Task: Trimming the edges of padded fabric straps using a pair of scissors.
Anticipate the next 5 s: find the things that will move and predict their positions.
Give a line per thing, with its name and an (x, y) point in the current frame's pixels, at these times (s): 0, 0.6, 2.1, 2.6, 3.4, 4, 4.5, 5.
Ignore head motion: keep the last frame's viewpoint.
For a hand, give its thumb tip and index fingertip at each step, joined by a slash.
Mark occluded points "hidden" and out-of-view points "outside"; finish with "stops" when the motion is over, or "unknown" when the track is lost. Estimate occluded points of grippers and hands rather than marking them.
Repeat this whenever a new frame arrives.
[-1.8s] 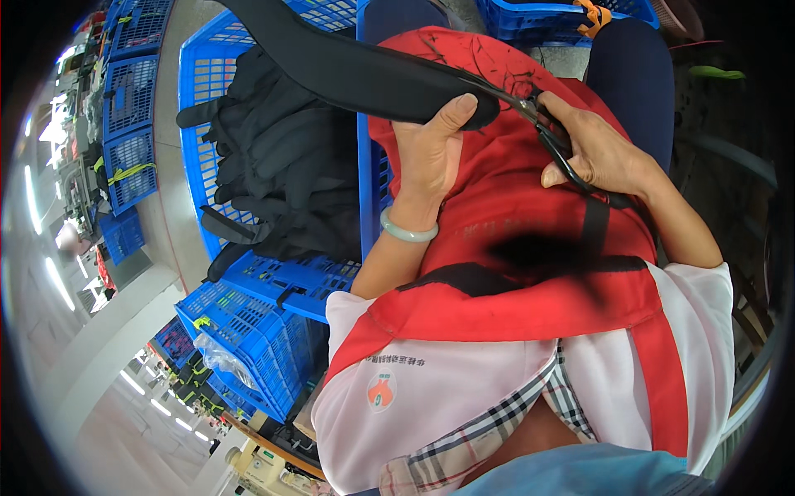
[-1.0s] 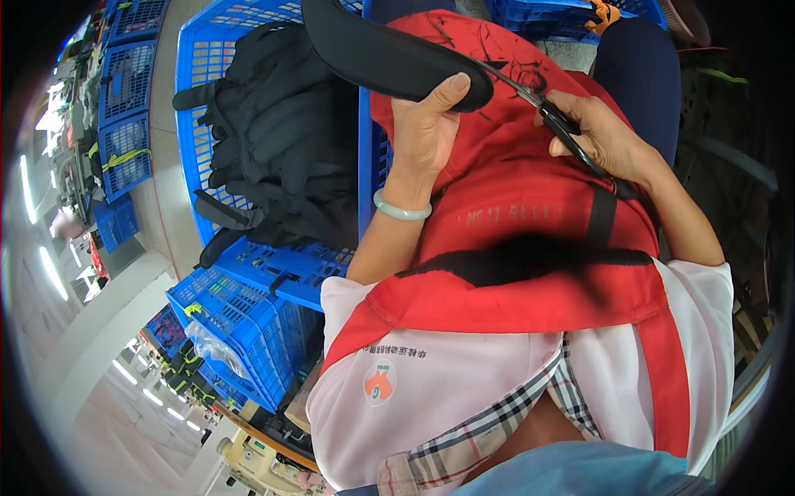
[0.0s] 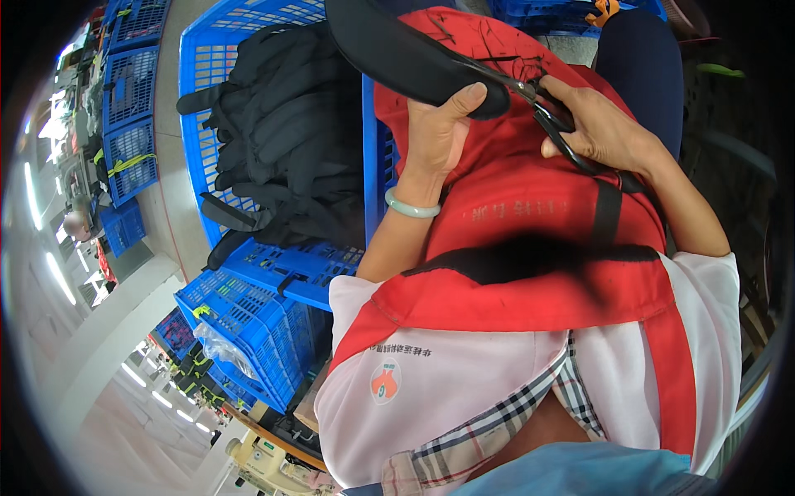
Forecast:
black-handled scissors: (537, 102) (531, 98) (491, 61) (490, 60) hidden outside outside outside
black padded strap: (373, 43) (371, 44) (405, 57) (422, 59) outside hidden hidden hidden
left hand: (479, 89)/(461, 60) (482, 91)/(463, 63) (420, 61)/(404, 35) (432, 57)/(415, 33) (538, 81)/(543, 67) (534, 71)/(541, 62) (321, 173)/(322, 175) (370, 202)/(358, 207)
right hand: (538, 153)/(551, 108) (528, 141)/(550, 115) (527, 119)/(513, 62) (505, 91)/(500, 86) unknown

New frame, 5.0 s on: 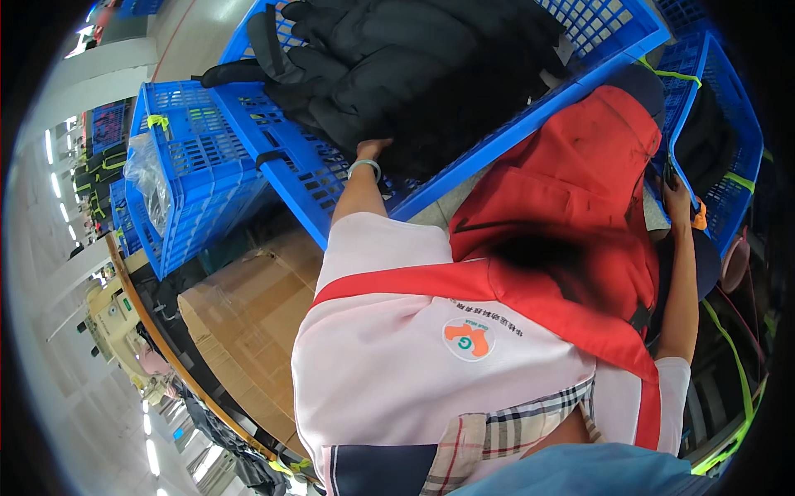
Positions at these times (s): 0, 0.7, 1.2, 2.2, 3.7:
black-handled scissors: (670, 167) (669, 171) (665, 159) (652, 176) (654, 179)
black padded strap: hidden (388, 112) (444, 87) (604, 86) (613, 74)
left hand: (391, 144)/(373, 137) (374, 126)/(370, 128) (450, 85)/(456, 67) (616, 173)/(621, 151) (626, 58)/(620, 33)
right hand: (660, 179)/(664, 175) (657, 178)/(660, 172) (650, 162)/(654, 159) (626, 191)/(637, 191) (634, 211)/(651, 188)

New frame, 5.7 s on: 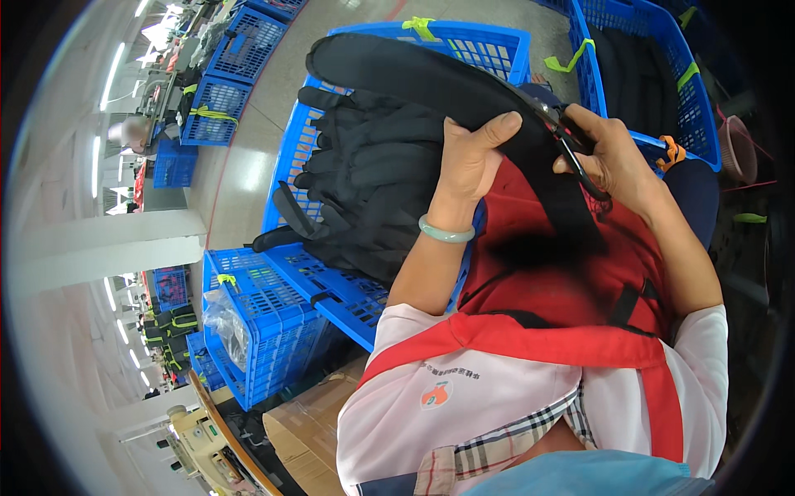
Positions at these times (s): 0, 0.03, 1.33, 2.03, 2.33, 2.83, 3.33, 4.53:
black-handled scissors: (559, 131) (558, 130) (602, 182) (597, 198) (601, 207) (612, 214) (628, 229) (641, 220)
black padded strap: (487, 104) (485, 103) (504, 232) (502, 240) (501, 248) (498, 254) (501, 263) (509, 268)
left hand: (517, 117)/(506, 89) (514, 114)/(503, 86) (553, 163)/(554, 151) (556, 176)/(556, 164) (559, 185)/(559, 173) (561, 194)/(564, 180) (581, 226)/(581, 211) (590, 251)/(589, 239)
right hand: (550, 165)/(564, 140) (549, 163)/(564, 137) (590, 212)/(599, 192) (587, 246)/(605, 203) (591, 244)/(610, 223) (600, 245)/(614, 229) (619, 265)/(635, 244) (644, 266)/(661, 231)

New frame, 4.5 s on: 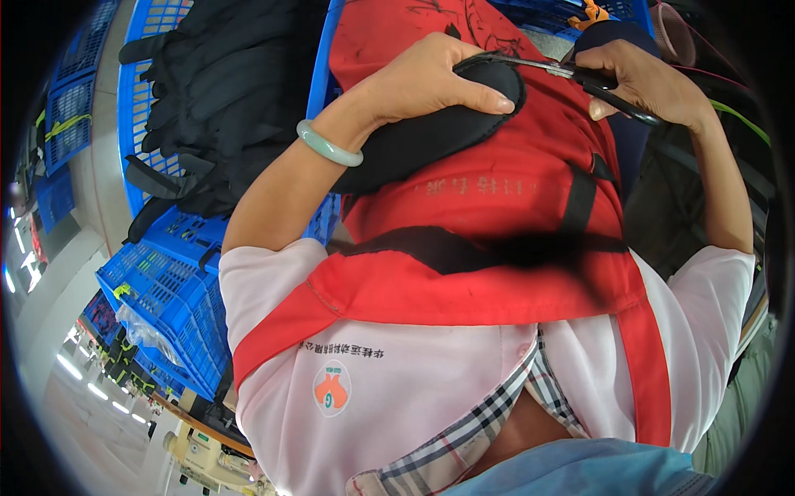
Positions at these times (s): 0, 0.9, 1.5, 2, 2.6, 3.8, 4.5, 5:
black-handled scissors: (574, 74) (559, 66) (510, 29) (482, 15) (498, 53) (489, 60) (479, 50) (478, 52)
black padded strap: (388, 156) (389, 155) (379, 133) outside outside outside outside outside
left hand: (503, 114)/(498, 98) (506, 117)/(498, 98) (452, 66)/(446, 20) (424, 17)/outside (422, 13)/outside (430, 41)/(417, 12) (419, 24)/outside (411, 26)/outside
right hand: (587, 133)/(603, 91) (578, 107)/(584, 55) (485, 43)/(483, 38) (459, 54)/(473, 46) (496, 121)/(510, 69) (481, 107)/(504, 82) (478, 122)/(493, 57) (476, 103)/(487, 57)

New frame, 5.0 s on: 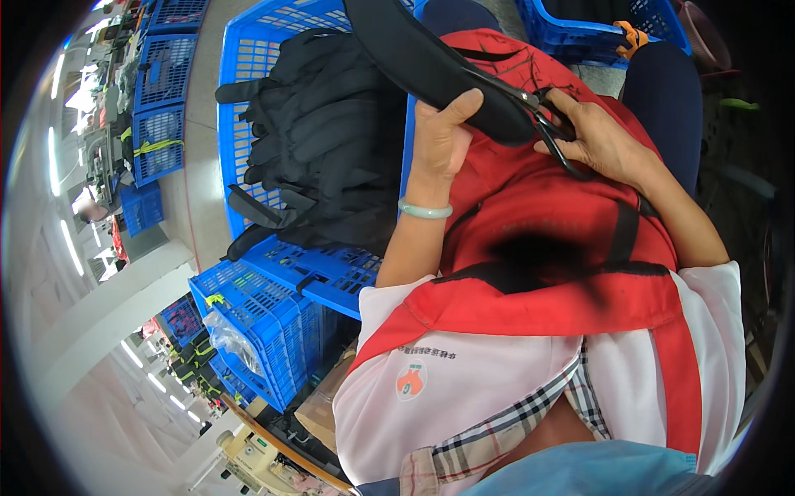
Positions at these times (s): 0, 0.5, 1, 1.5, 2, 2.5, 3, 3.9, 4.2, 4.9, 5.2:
black-handled scissors: (537, 107) (532, 102) (532, 96) (536, 103) (529, 98) (525, 88) (524, 88) (531, 90) (530, 85) (526, 88) (532, 86)
black padded strap: (400, 50) (396, 48) (408, 52) (404, 61) (412, 62) (426, 55) (426, 56) (431, 62) (437, 57) (434, 69) (445, 72)
left hand: (478, 93)/(463, 69) (471, 90)/(454, 60) (454, 75)/(446, 55) (460, 82)/(440, 58) (465, 85)/(452, 56) (463, 71)/(453, 50) (469, 75)/(459, 54) (459, 73)/(453, 53) (473, 71)/(459, 50) (455, 84)/(448, 63) (461, 75)/(448, 52)
right hand: (541, 155)/(546, 109) (537, 140)/(546, 110) (547, 127)/(548, 96) (542, 152)/(546, 97) (538, 123)/(540, 96) (533, 119)/(541, 93) (534, 124)/(543, 99) (542, 116)/(546, 95) (536, 113)/(545, 94) (542, 118)/(544, 91) (549, 119)/(552, 87)

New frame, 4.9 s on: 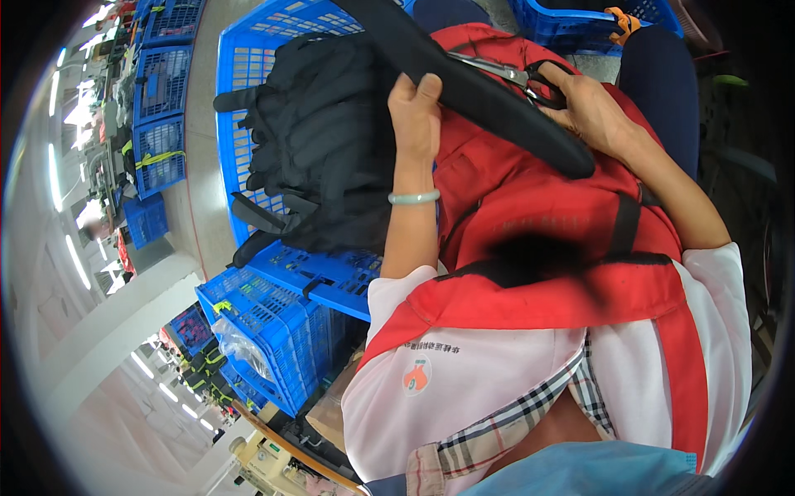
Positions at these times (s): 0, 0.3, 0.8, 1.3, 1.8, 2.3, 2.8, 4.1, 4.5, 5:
black padded strap: (429, 64) (440, 66) (442, 64) (443, 67) (449, 66) (455, 70) (460, 71) stops
left hand: (450, 78)/(442, 57) (456, 69)/(442, 47) (471, 72)/(452, 49) (455, 66)/(444, 46) (468, 67)/(455, 47) (455, 62)/(447, 47) (466, 67)/(453, 48) (465, 68)/(457, 52) (448, 61)/(443, 45) (458, 64)/(448, 48)
right hand: (540, 107)/(540, 81) (546, 109)/(547, 76) (548, 112)/(543, 80) (543, 102)/(546, 80) (545, 105)/(541, 78) (542, 101)/(541, 82) (539, 95)/(535, 74) (532, 98)/(525, 80) (535, 97)/(525, 72) (534, 94)/(522, 67)

